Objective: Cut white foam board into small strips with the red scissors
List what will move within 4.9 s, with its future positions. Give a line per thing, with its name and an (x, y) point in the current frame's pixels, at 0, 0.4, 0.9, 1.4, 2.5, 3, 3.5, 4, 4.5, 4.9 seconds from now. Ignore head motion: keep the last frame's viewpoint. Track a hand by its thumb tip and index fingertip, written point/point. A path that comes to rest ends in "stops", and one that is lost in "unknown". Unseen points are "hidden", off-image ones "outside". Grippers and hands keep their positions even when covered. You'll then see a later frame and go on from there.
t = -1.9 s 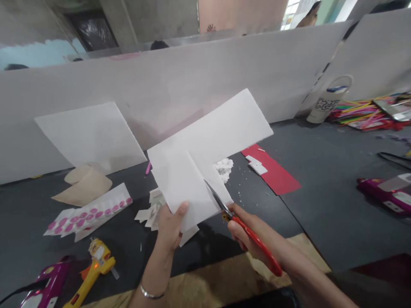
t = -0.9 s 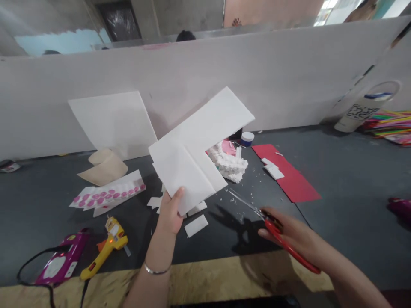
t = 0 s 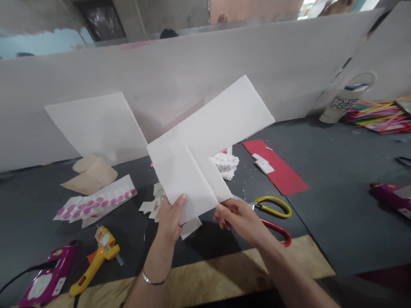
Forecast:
red and yellow handled scissors: (260, 210) (260, 210) (260, 210) (260, 210) (259, 216) (257, 221) (254, 230) (236, 216) stops
L-shaped white foam board: (202, 137) (201, 137) (199, 140) (201, 145) (195, 143) (197, 142) (201, 142) (210, 144) (211, 145) (212, 147)
small rectangular white foam piece: (186, 184) (185, 183) (189, 186) (196, 183) (183, 191) (183, 189) (185, 190) (195, 193) stops
left hand: (187, 193)/(180, 186) (186, 192)/(181, 187) (186, 194)/(182, 189) (175, 195)/(187, 190) (174, 189)/(174, 186) (176, 188)/(173, 183) (177, 189)/(175, 185) (189, 190)/(182, 184) stops
right hand: (216, 206)/(215, 216) (210, 200)/(209, 215) (212, 200)/(212, 212) (216, 200)/(225, 211) (271, 226)/(262, 213) unknown

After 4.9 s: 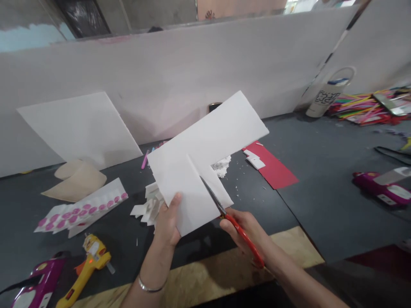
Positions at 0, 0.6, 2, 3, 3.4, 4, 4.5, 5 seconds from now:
red and yellow handled scissors: (227, 217) (228, 216) (246, 221) (240, 220) (245, 226) (222, 211) (218, 207) (220, 208)
L-shaped white foam board: (202, 146) (201, 147) (191, 142) (186, 142) (183, 141) (188, 141) (192, 144) (197, 143)
small rectangular white foam piece: (189, 195) (189, 195) (176, 192) (173, 193) (169, 192) (176, 192) (180, 195) (183, 195)
left hand: (180, 192)/(174, 185) (182, 192)/(176, 185) (172, 190)/(168, 186) (168, 190)/(166, 187) (165, 189)/(162, 186) (171, 188)/(168, 185) (174, 191)/(171, 186) (177, 191)/(173, 185)
right hand: (216, 217)/(227, 229) (214, 217)/(232, 228) (240, 228)/(253, 235) (234, 226)/(246, 236) (238, 233)/(252, 236) (207, 217)/(221, 207) (208, 211)/(216, 204) (209, 213)/(218, 206)

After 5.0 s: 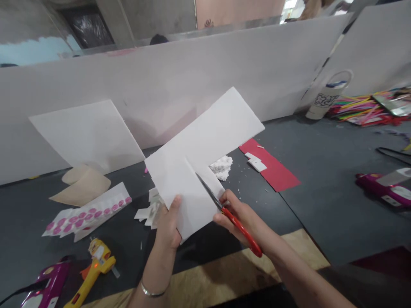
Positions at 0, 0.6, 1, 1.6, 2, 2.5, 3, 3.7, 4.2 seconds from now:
red and yellow handled scissors: (223, 210) (225, 212) (224, 209) (225, 208) (224, 210) (222, 208) (224, 209) (229, 206) (234, 210)
L-shaped white foam board: (199, 147) (200, 151) (197, 147) (198, 147) (199, 148) (196, 145) (198, 147) (204, 147) (208, 149)
right hand: (212, 216)/(222, 209) (216, 216)/(222, 209) (216, 214)/(221, 211) (217, 210)/(218, 209) (213, 215)/(214, 204) (209, 215)/(214, 201) (211, 213)/(216, 204) (219, 208)/(222, 209) (223, 208)/(228, 213)

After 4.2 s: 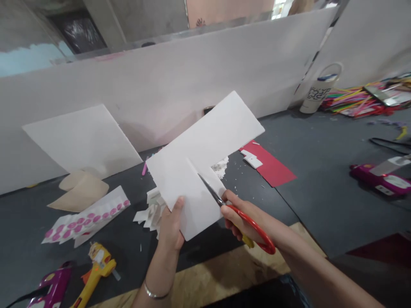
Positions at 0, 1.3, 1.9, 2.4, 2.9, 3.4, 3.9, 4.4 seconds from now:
red and yellow handled scissors: (229, 208) (220, 199) (220, 201) (221, 198) (219, 196) (218, 196) (220, 197) (218, 201)
L-shaped white foam board: (202, 149) (207, 150) (206, 152) (210, 151) (208, 152) stops
right hand: (218, 207)/(223, 211) (212, 202)/(214, 198) (211, 203)/(212, 197) (212, 199)/(217, 198) (208, 197)/(218, 197) (209, 198)/(214, 197) (212, 198)/(214, 198) (212, 208)/(212, 200)

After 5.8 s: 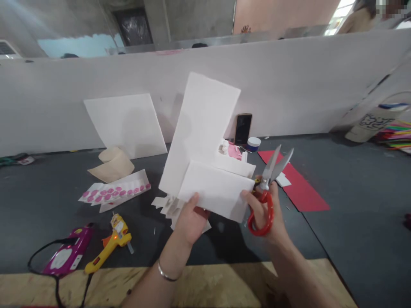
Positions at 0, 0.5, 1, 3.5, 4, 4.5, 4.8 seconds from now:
red and yellow handled scissors: (264, 190) (278, 178) (277, 181) (264, 249) (251, 249) (246, 248) (247, 245)
L-shaped white foam board: (199, 141) (205, 160) (198, 166) (189, 175) (191, 177) (190, 177) (191, 173)
small rectangular white foam piece: (216, 191) (241, 193) (239, 199) (234, 179) (236, 182) (234, 181) (235, 178)
right hand: (247, 187)/(257, 180) (262, 181)/(267, 174) (260, 184)/(264, 177) (261, 257)/(258, 263) (242, 254)/(242, 261) (237, 254)/(243, 261) (236, 251)/(237, 253)

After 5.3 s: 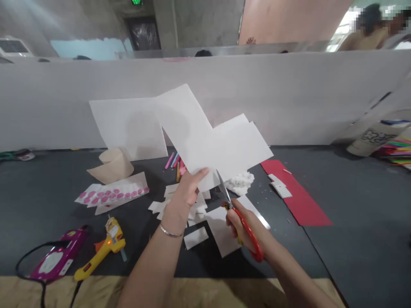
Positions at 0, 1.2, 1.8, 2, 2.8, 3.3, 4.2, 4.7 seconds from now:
L-shaped white foam board: (198, 142) (208, 138) (207, 138) (208, 136) (209, 137) (210, 140) (210, 138) (216, 140)
small rectangular white foam piece: (239, 152) (248, 158) (247, 157) (250, 157) (250, 158) (250, 159) (251, 158) (256, 161)
left hand: (210, 170)/(207, 160) (218, 173)/(214, 163) (220, 172)/(211, 159) (221, 172)/(212, 158) (220, 173)/(216, 165) (222, 174)/(217, 167) (222, 174)/(219, 169) (226, 177)/(222, 171)
right hand: (226, 209)/(226, 214) (231, 213)/(225, 211) (229, 214)/(226, 212) (234, 212)/(227, 213) (234, 211)/(226, 213) (229, 213)/(226, 214) (227, 215)/(226, 214) (232, 211)/(228, 212)

